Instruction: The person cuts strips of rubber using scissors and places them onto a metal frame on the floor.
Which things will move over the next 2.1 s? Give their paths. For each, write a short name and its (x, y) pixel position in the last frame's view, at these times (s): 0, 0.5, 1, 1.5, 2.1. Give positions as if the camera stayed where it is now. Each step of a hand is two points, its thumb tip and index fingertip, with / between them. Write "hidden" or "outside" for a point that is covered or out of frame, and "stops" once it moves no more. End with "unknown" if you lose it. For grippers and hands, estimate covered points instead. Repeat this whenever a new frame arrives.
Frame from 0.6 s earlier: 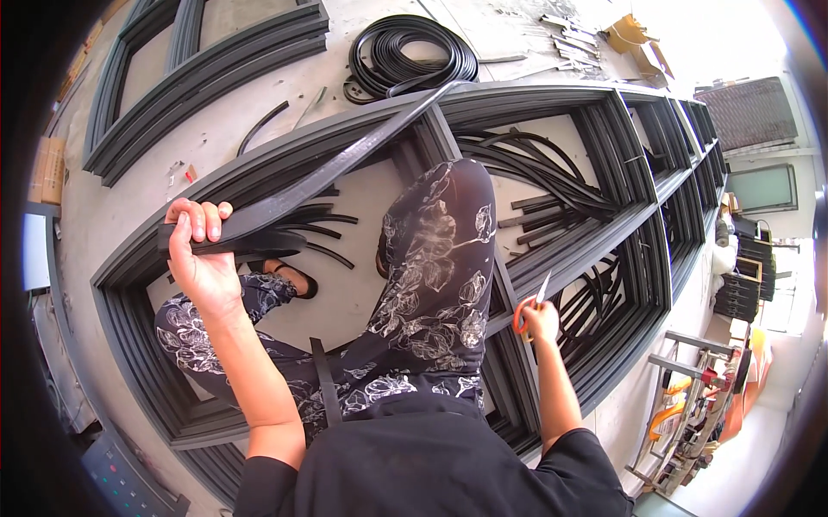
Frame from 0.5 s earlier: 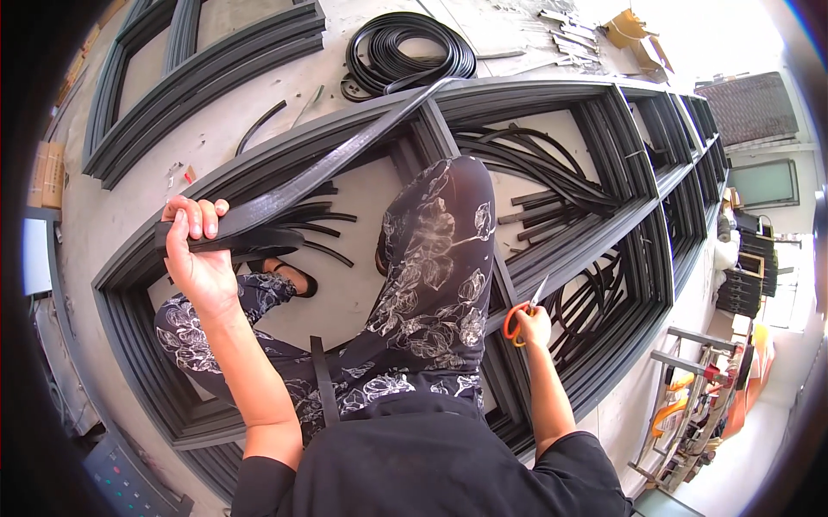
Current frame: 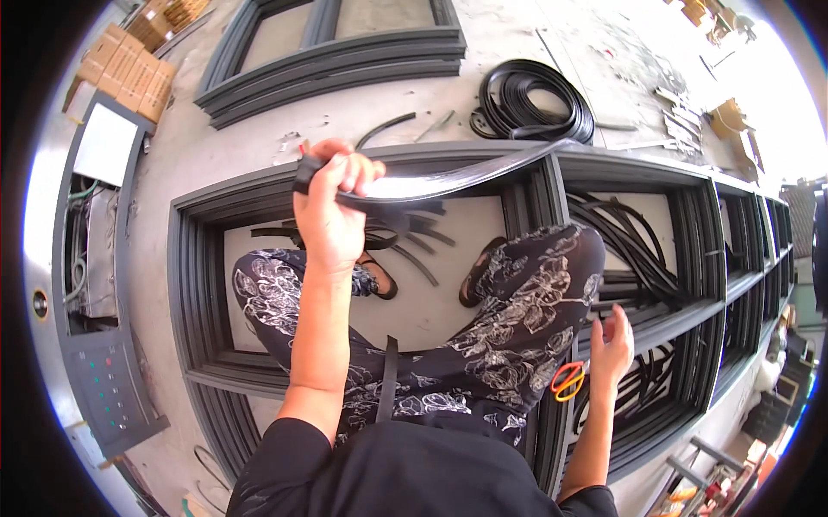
bundle of long black rubber strips: (446, 182) (271, 115) (290, 178) (326, 75) (402, 210)
right hand: (591, 325)/(610, 309) (315, 128)/(314, 51) (547, 159)/(547, 140) (627, 56)/(630, 33) (506, 165)/(514, 151)

